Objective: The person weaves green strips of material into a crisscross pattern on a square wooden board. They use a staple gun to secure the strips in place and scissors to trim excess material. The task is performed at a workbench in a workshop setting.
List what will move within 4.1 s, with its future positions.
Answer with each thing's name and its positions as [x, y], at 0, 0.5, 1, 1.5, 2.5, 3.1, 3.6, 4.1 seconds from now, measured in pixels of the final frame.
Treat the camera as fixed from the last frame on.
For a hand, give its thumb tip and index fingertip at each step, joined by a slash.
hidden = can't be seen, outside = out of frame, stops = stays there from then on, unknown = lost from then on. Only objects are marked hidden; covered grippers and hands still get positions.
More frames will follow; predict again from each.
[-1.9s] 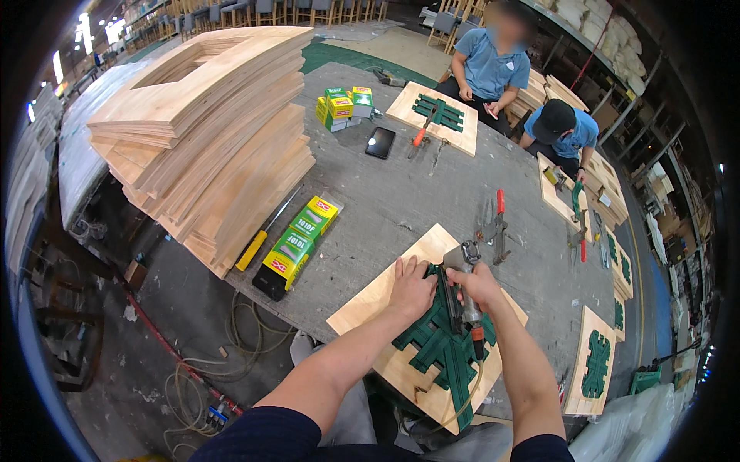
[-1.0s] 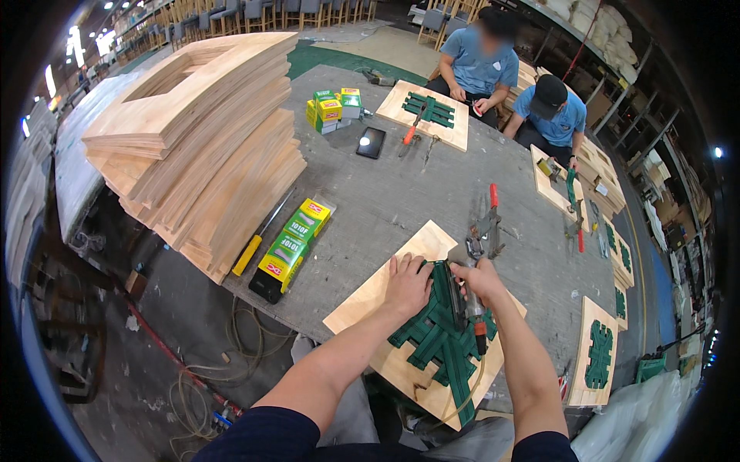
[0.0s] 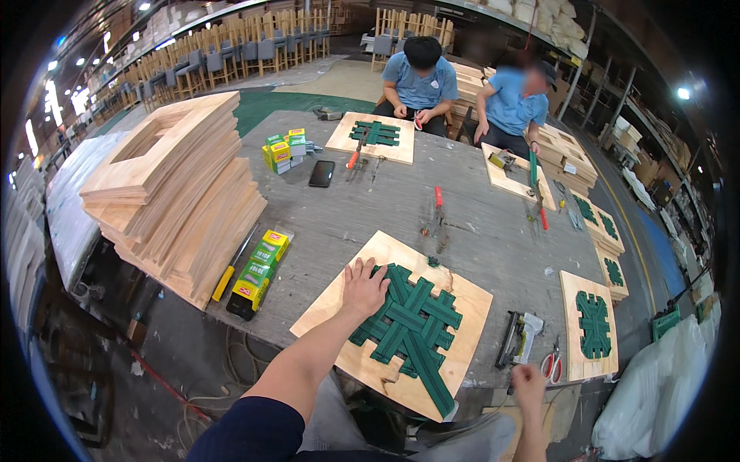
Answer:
long green webbing strip: [432, 381] [430, 385] [442, 416] [445, 418] [440, 397] [439, 408] stops
left hand: [388, 279]/[385, 265] [369, 273]/[371, 267] [441, 409]/[450, 420] [461, 436]/[457, 444] [417, 406]/[441, 374] [413, 405]/[435, 376] [401, 403]/[432, 380] [408, 406]/[440, 383]
right hand: [513, 370]/[516, 369] [439, 405]/[447, 409] [452, 437]/[442, 438] [445, 389]/[427, 401] [435, 393]/[427, 402] [434, 419]/[428, 430] [436, 424]/[429, 436] [431, 420]/[426, 431]

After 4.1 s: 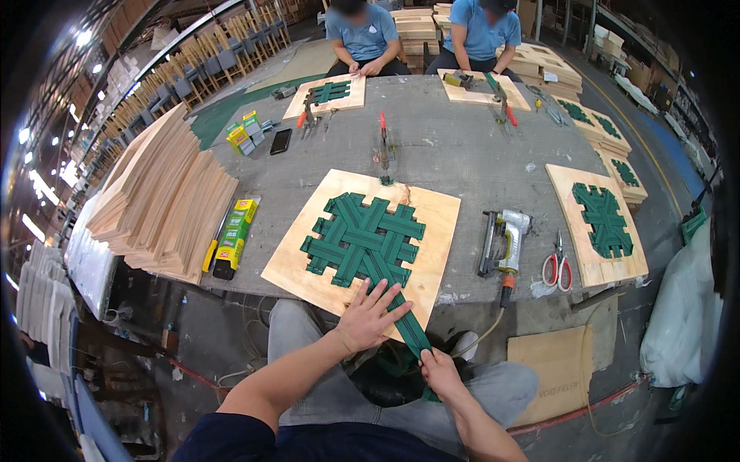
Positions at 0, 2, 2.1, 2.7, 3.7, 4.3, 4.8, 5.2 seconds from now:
pneumatic staple gun: [505, 241] [505, 240] [502, 242] [446, 300] [411, 314] [431, 311] [437, 317] [417, 305]
long green webbing strip: [410, 331] [410, 316] [408, 317] [420, 314] [419, 314] [423, 316] [359, 306] [374, 301]
left hand: [392, 336]/[413, 302] [438, 346]/[435, 341] [437, 346]/[434, 342] [443, 343]/[437, 337] [442, 345]/[445, 331] [441, 339]/[437, 355] [366, 262]/[380, 272] [384, 259]/[396, 268]
right hand: [422, 350]/[419, 364] [508, 237]/[521, 241] [507, 238]/[520, 241] [443, 289]/[451, 282] [399, 311]/[410, 305] [419, 298]/[427, 290] [427, 309]/[434, 303] [408, 301]/[417, 296]

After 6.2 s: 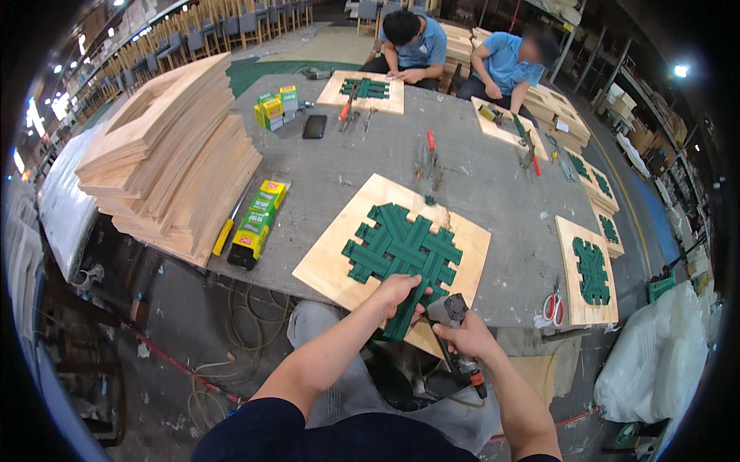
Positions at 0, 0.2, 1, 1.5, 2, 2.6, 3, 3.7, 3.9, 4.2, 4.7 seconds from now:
pneumatic staple gun: [452, 333] [480, 324] [514, 285] [514, 285] [514, 285] [514, 285] [514, 285] [514, 285] [512, 289] [525, 281] [528, 276]
red and white handled scissors: [554, 304] [554, 304] [554, 304] [556, 302] [483, 312] [463, 315] [460, 324] [550, 297] stops
long green webbing strip: [404, 314] [415, 311] [404, 307] [398, 318] [405, 320] [406, 320] [409, 320] [374, 334] [372, 333] [352, 335] [359, 270]
left hand: [420, 276]/[426, 286] [428, 296]/[428, 298] [416, 304]/[416, 306] [411, 279]/[411, 283] [425, 279]/[430, 290] [428, 291]/[434, 297] [421, 301]/[429, 299] [375, 329]/[380, 318] [373, 329]/[377, 316] [350, 328]/[357, 321] [364, 236]/[366, 232]
right hand: [437, 328]/[442, 317] [471, 307]/[475, 306] [535, 288]/[538, 292] [552, 302]/[560, 289] [481, 327]/[485, 302] [462, 325]/[459, 306] [461, 328]/[458, 312] [513, 294]/[523, 295] [506, 288]/[519, 289] [524, 282]/[535, 281] [457, 289]/[462, 277]

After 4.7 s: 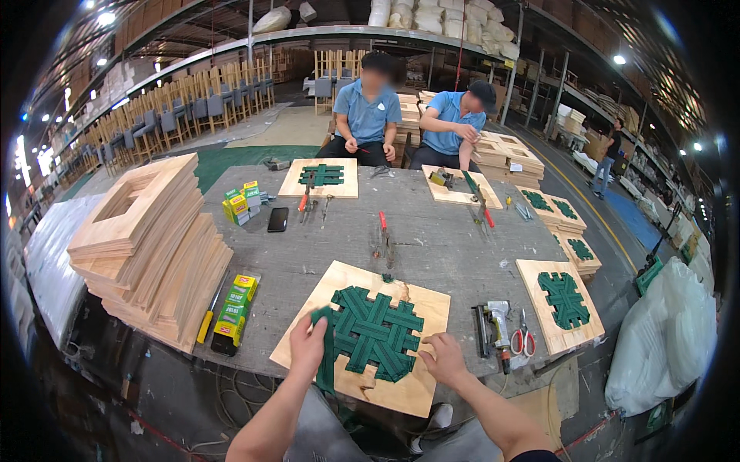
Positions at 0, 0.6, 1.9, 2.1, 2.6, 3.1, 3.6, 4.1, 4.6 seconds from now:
square wooden board with green woven webbing: [368, 333] [368, 333] [368, 333] [369, 334] [366, 331] [381, 342] [365, 338] [355, 338] [368, 331]
long green webbing strip: [325, 350] [329, 376] [327, 379] [327, 379] [334, 413] [276, 401] [302, 434] [387, 433] [406, 437]
left hand: [324, 320]/[326, 315] [353, 334]/[348, 330] [353, 331]/[348, 329] [349, 326]/[342, 324] [328, 401]/[335, 402] [263, 372]/[287, 386] [316, 407]/[327, 400] [395, 410]/[402, 413] [423, 410]/[424, 413]
right hand: [422, 351]/[425, 340] [401, 247]/[401, 245] [446, 313]/[443, 316] [436, 406]/[431, 408] [414, 398]/[407, 396] [461, 398]/[453, 389] [488, 332]/[469, 331] [415, 386]/[419, 372] [446, 381]/[458, 367]

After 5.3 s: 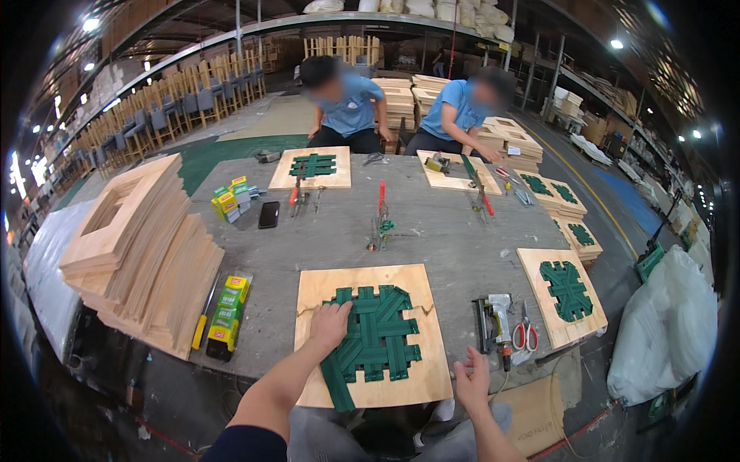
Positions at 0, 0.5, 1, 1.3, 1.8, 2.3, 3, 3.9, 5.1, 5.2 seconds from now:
square wooden board with green woven webbing: [370, 333] [370, 333] [370, 333] [370, 333] [370, 333] [376, 333] [393, 345] [378, 335] [370, 332] [370, 332]
long green webbing strip: [335, 381] [338, 385] [335, 374] [335, 370] [339, 384] [345, 410] [397, 421] [451, 370] [417, 405] [413, 402]
red-handled toggle clamp: [380, 215] [382, 215] [388, 251] [403, 246] [384, 233] stops
left hand: [348, 311]/[351, 302] [350, 323]/[356, 311] [349, 331]/[355, 316] [354, 327]/[361, 313] [351, 319]/[355, 309] [347, 363]/[350, 354] [397, 409]/[400, 397] [336, 402]/[348, 410] [394, 368]/[400, 370] [378, 357]/[380, 358]
right hand: [458, 366]/[469, 349] [384, 191]/[386, 180] [361, 199]/[372, 198] [386, 195]/[392, 194] [432, 383]/[438, 367] [424, 376]/[434, 364] [397, 434]/[385, 434] [462, 386]/[468, 382] [435, 431]/[433, 421] [441, 433]/[438, 421]

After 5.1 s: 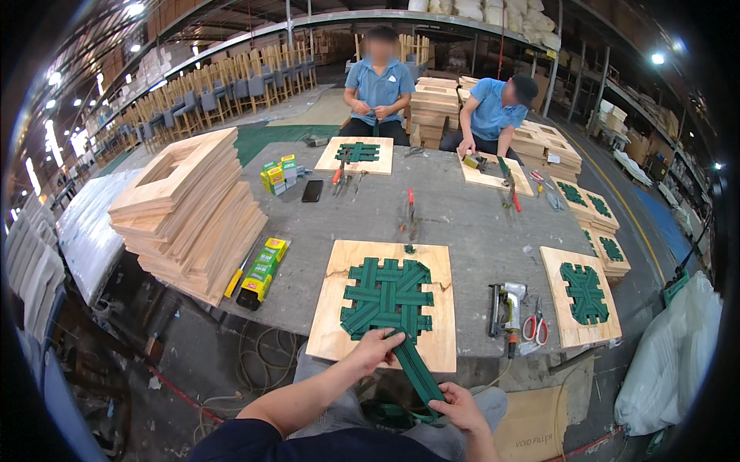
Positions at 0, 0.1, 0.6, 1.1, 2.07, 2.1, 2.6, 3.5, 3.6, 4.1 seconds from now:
long green webbing strip: [417, 372] [414, 368] [426, 329] [440, 340] [438, 345] [439, 344] [431, 339] [423, 331] [426, 334] [426, 340]
left hand: [402, 332]/[407, 335] [388, 320]/[390, 322] [397, 303]/[390, 297] [398, 307]/[394, 303] [376, 292]/[374, 292] [376, 292]/[374, 292] [376, 289]/[373, 289] [377, 292]/[373, 290] [378, 291]/[373, 290] [375, 286]/[370, 286]
right hand: [431, 401]/[430, 392] [436, 405]/[436, 393] [449, 357]/[456, 343] [386, 321]/[389, 313] [393, 284]/[383, 301] [393, 284]/[383, 301] [389, 289]/[378, 297] [446, 340]/[455, 338] [446, 349]/[456, 350] [450, 363]/[456, 365]

